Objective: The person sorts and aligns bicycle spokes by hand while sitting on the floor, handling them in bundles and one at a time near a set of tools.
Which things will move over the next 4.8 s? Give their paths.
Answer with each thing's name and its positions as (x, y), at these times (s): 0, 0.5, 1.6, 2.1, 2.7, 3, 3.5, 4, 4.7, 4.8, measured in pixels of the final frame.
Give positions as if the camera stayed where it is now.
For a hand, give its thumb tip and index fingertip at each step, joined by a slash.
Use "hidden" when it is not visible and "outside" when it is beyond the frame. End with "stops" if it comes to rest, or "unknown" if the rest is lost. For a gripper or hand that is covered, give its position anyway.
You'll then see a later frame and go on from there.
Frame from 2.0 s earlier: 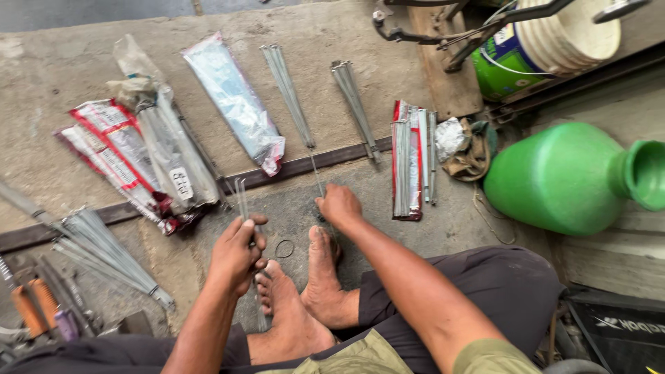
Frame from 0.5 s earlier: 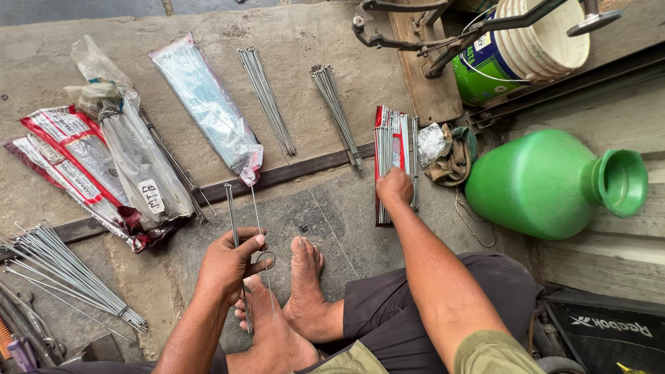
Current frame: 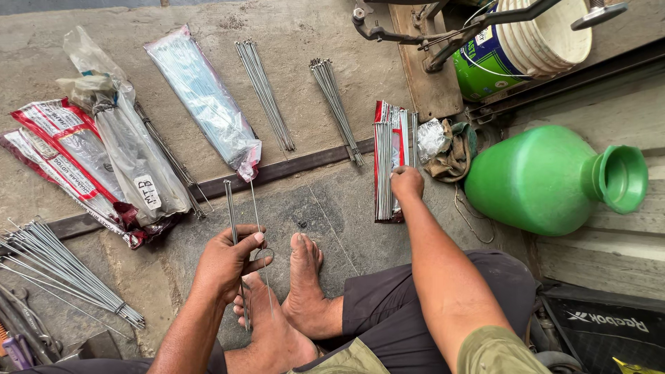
small bunch of steel spokes: (237, 253) (238, 254) (228, 262) (228, 267) (227, 267) (228, 267) (234, 259) (226, 247) (221, 239) (215, 239)
single steel spoke: (261, 242) (262, 241) (257, 249) (260, 258) (258, 260) (260, 261) (258, 237) (254, 238) (247, 230) (240, 229)
single steel spoke: hidden hidden (271, 244) (272, 255) (271, 257) (272, 258) (278, 231) (400, 167) hidden hidden
left hand: (259, 234)/(260, 232) (260, 235)/(262, 233) (248, 239)/(252, 233) (250, 246)/(251, 238) (244, 240)/(248, 236) (244, 241)/(251, 234) (253, 237)/(258, 228) (250, 232)/(253, 226) (247, 230)/(249, 224) (241, 230)/(242, 224)
right hand: (393, 175)/(395, 172) (393, 174)/(396, 174) (261, 256)/(255, 246) (259, 267)/(250, 253) (252, 268)/(249, 254) (255, 267)/(251, 252) (276, 249)/(269, 236) (395, 168)/(396, 162) (377, 163)/(380, 159) (345, 159)/(348, 158)

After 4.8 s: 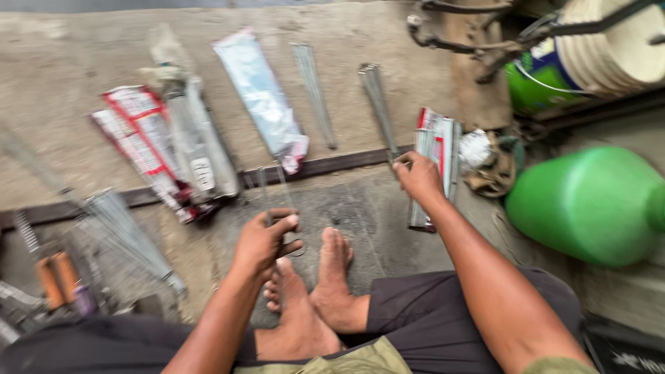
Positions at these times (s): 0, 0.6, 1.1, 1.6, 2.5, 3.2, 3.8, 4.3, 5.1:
small bunch of steel spokes: (270, 223) (190, 252) (138, 278) (169, 263) (241, 253) (253, 250) (255, 240) (253, 240) (247, 240)
single steel spoke: (293, 218) hidden hidden hidden hidden hidden (337, 121) (327, 100) (320, 100)
single steel spoke: hidden hidden (258, 144) (237, 127) stops
left hand: (294, 218)/(295, 214) (189, 217)/(204, 215) (122, 249)/(132, 232) (162, 238)/(182, 227) (246, 245)/(250, 238) (247, 246)/(256, 228) (248, 244)/(260, 232) (247, 245)/(256, 228) (246, 241)/(251, 233)
right hand: (397, 167)/(398, 167) (276, 236)/(278, 237) (243, 166)/(253, 158) (230, 155)/(239, 151) (235, 264)/(227, 252) (245, 258)/(237, 247) (331, 120)/(339, 118) (331, 119)/(341, 116) (347, 134)/(349, 131)

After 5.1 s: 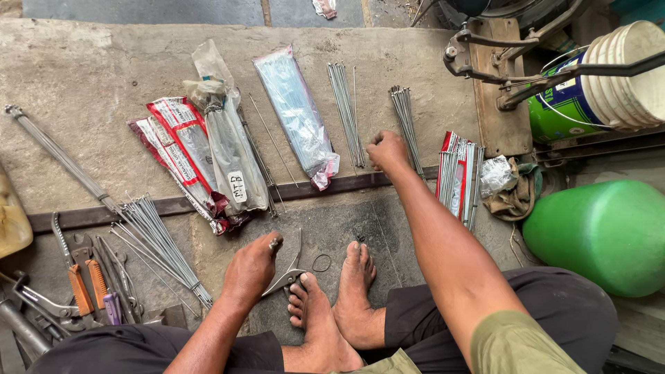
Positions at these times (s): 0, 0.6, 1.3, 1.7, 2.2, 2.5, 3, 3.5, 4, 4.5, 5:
small bunch of steel spokes: (274, 247) (275, 236) (280, 243) (278, 241) (277, 248) (280, 249) (298, 273) (299, 269) (284, 243) (283, 253) (287, 254)
left hand: (273, 248)/(278, 241) (268, 248)/(278, 228) (271, 251)/(281, 230) (267, 251)/(273, 241) (264, 249)/(268, 242) (280, 259)/(287, 253) (306, 294)/(308, 301) (307, 292)/(308, 296) (271, 249)/(275, 244) stops
right hand: (370, 147)/(372, 144) (283, 242)/(280, 232) (283, 246)/(285, 243) (283, 250)/(270, 229) (265, 268)/(258, 255) (267, 243)/(266, 236) (281, 242)/(282, 240) (285, 243)/(284, 238) (265, 258)/(261, 245) (261, 275)/(255, 260) (265, 272)/(264, 258)

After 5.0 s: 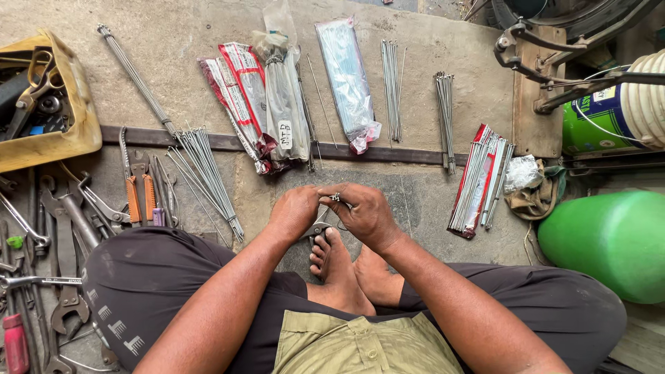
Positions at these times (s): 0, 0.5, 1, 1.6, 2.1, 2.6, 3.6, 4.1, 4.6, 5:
small bunch of steel spokes: (334, 201) (354, 188) (357, 191) (357, 185) (356, 177) (410, 109) hidden hidden hidden hidden
bundle of silver spokes: (392, 90) (392, 90) (392, 90) (392, 90) (392, 90) (392, 90) (393, 101) (398, 108) (399, 104) (401, 100)
left hand: (315, 199)/(316, 196) (356, 214)/(358, 217) (364, 215)/(361, 214) (363, 216)/(361, 214) (357, 207)/(357, 206) (339, 216)/(336, 211) (337, 214)/(338, 211) (339, 215)/(339, 210) (338, 219)/(337, 213) (349, 188)/(348, 182)
right hand: (322, 202)/(322, 191) (349, 157)/(351, 161) (347, 153)/(346, 159) (350, 151)/(346, 153) (355, 166)/(349, 162) (410, 104)/(411, 98) (390, 107)/(401, 94) (405, 124)/(415, 124) (402, 157)/(407, 158) (401, 153)/(407, 156)

